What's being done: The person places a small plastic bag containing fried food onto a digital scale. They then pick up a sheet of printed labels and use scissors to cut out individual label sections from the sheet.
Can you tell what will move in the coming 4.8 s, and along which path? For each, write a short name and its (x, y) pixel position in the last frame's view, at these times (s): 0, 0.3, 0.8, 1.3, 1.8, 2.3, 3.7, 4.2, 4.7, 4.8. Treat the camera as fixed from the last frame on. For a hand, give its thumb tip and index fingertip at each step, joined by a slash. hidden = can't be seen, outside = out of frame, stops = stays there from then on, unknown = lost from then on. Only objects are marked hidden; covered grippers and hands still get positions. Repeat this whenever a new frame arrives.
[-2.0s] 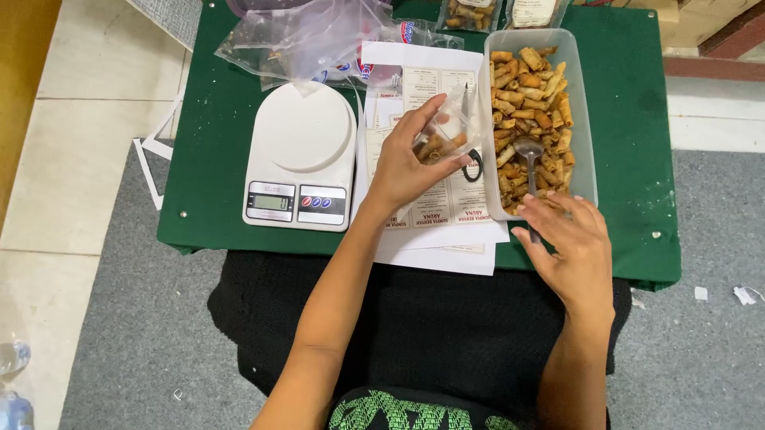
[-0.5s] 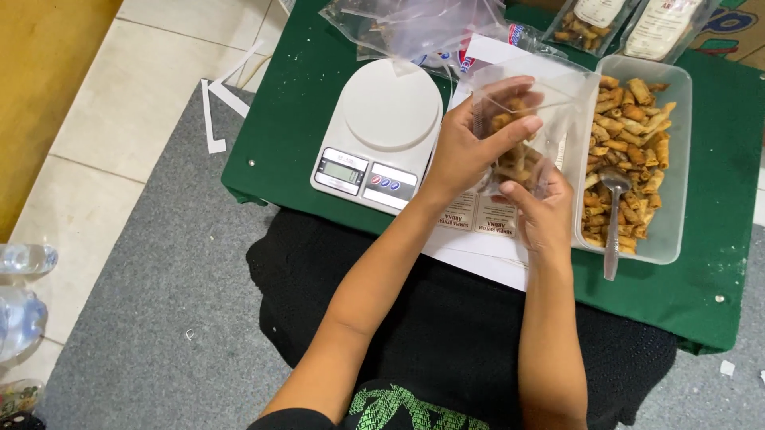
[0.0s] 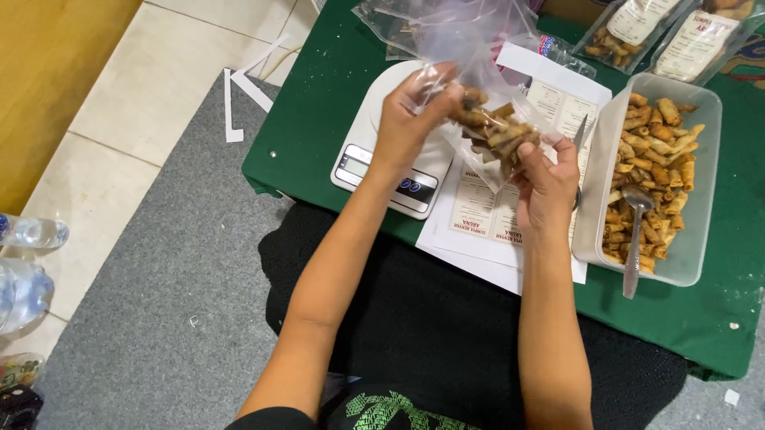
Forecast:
small clear bag of fried snacks: (490, 125) (452, 100) (427, 106) (433, 111) (433, 110) (432, 110) (433, 101) stops
left hand: (460, 95)/(460, 70) (404, 72)/(385, 38) (379, 93)/(360, 72) (387, 96)/(372, 80) (382, 87)/(374, 81) (382, 83)/(369, 75) (528, 189)/(539, 172) (534, 186)/(537, 179) (536, 185)/(534, 169) (544, 171)/(546, 160)
right hand: (524, 147)/(550, 141) (497, 109)/(521, 117) (465, 113)/(477, 109) (470, 113)/(483, 110) (476, 115)/(494, 121) (480, 109)/(497, 119) (546, 192)/(573, 192) (540, 193)/(568, 190) (546, 190)/(564, 189) (546, 186)/(560, 190)

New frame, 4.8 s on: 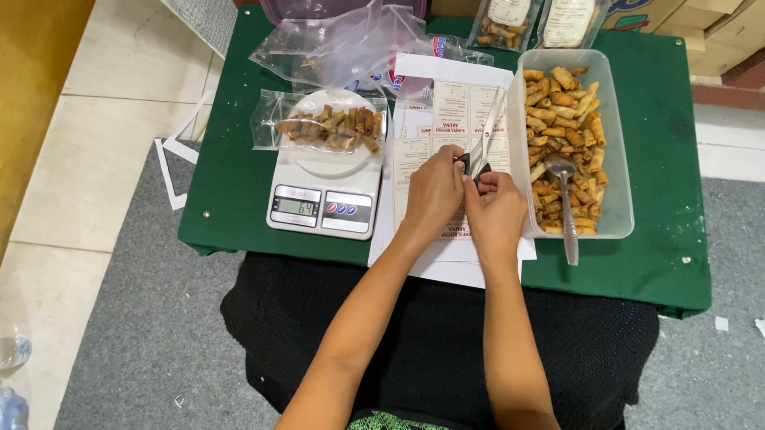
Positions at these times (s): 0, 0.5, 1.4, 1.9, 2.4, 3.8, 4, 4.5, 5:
black-handled scissors: (484, 142) (501, 145) (514, 144) (502, 155) (515, 146) (543, 150) (516, 168) (504, 189) (525, 184)
sheet of printed labels: (453, 141) (453, 141) (466, 156) (435, 118) (430, 92) (471, 130) (479, 141) (477, 158) (474, 142)
left hand: (459, 165)/(459, 155) (469, 156)/(479, 148) (458, 50)/(464, 52) (375, 10)/outside (333, 30)/(329, 22) (382, 185)/(382, 170) (407, 204)/(405, 194) (419, 193)/(421, 178) (421, 173)/(417, 145)
right hand: (466, 179)/(481, 180) (472, 172)/(479, 170) (483, 162)/(490, 167) (470, 178)/(488, 172) (495, 166)/(515, 153) (509, 162)/(522, 163) (478, 193)/(499, 186) (477, 214)/(493, 197) (487, 211)/(504, 204)

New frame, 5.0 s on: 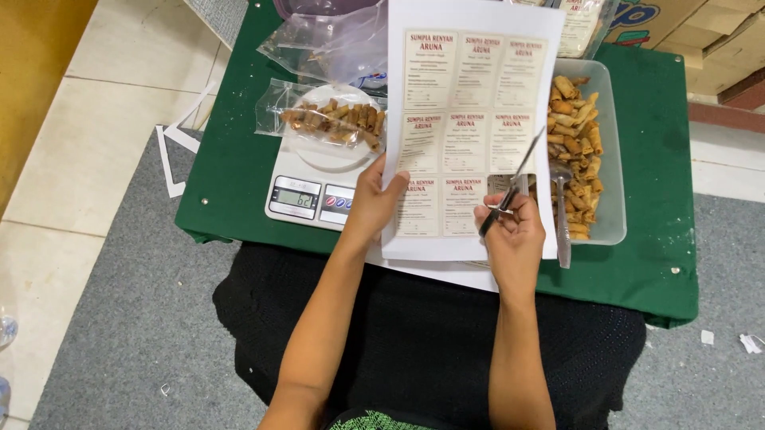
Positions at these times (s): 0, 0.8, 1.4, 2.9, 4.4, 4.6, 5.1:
black-handled scissors: (514, 182) (480, 207) (494, 164) (505, 146) stops
sheet of printed labels: (465, 141) (397, 110) (412, 117) (420, 122) (428, 138) stops
left hand: (413, 170)/(409, 143) (347, 150)/(345, 133) (368, 163)/(368, 150) (378, 170)/(379, 164) (391, 193)/(399, 194) stops
right hand: (477, 209)/(494, 203) (465, 248)/(464, 246) (477, 199)/(466, 205) (485, 181)/(470, 181) (473, 181)/(466, 198) stops

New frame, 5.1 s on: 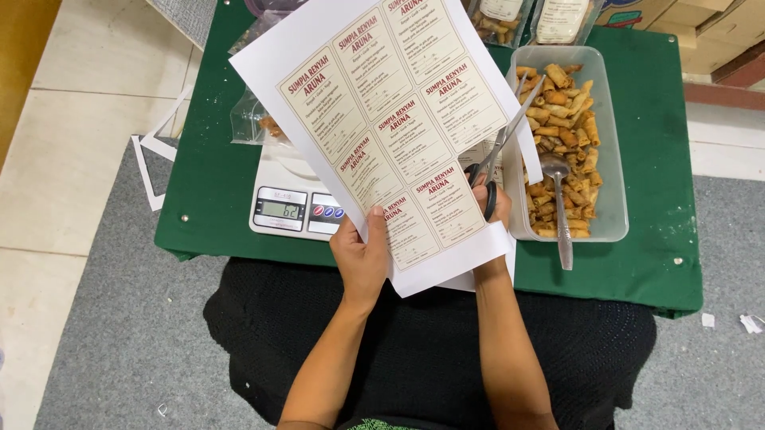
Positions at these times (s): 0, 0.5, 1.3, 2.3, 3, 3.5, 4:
sheet of printed labels: (412, 140) (408, 140) (405, 138) (410, 138) (405, 134) (399, 123) (396, 106)
left hand: (376, 204)/(385, 204) (372, 202)/(383, 208) (370, 205)/(381, 209) (376, 207)/(385, 219) (364, 207)/(373, 210) (352, 187)/(358, 187) (338, 154)/(345, 153)
right hand: (464, 177)/(458, 194) (467, 182)/(454, 191) (464, 191)/(455, 197) (459, 185)/(457, 199) (462, 198)/(467, 202) (472, 194)/(465, 200) (472, 195)/(464, 207)

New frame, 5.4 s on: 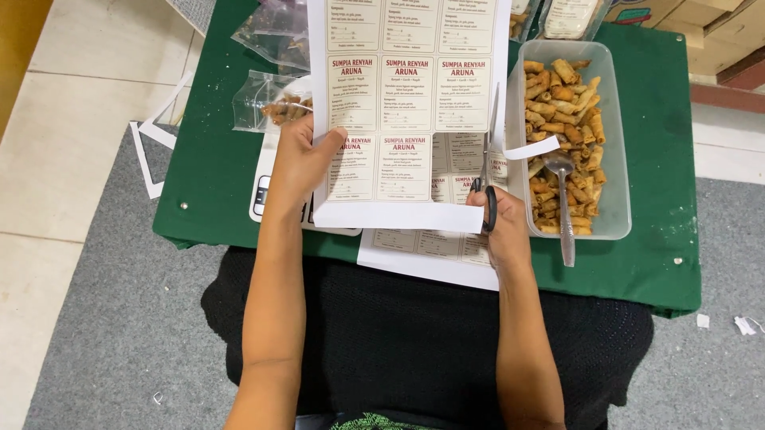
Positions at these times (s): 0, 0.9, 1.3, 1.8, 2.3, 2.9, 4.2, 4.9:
left hand: (351, 129)/(361, 125) (350, 128)/(360, 118) (356, 115)/(362, 110) (358, 112)/(363, 111) (353, 115)/(359, 119) (347, 111)/(354, 122) (341, 117)/(348, 125) (347, 113)/(354, 124)

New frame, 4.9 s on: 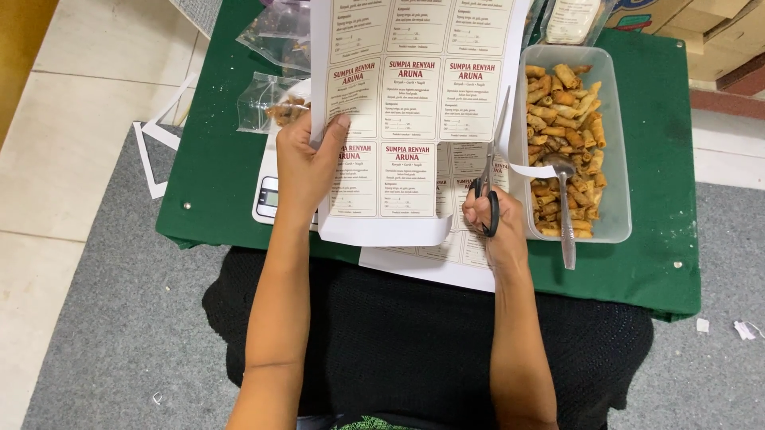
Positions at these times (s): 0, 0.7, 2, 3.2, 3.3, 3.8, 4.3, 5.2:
left hand: (351, 115)/(357, 125) (352, 111)/(358, 128) (351, 116)/(359, 127) (352, 118)/(359, 122) (352, 120)/(359, 124) (351, 126)/(357, 130) (350, 124)/(358, 128) (351, 132)/(357, 131)

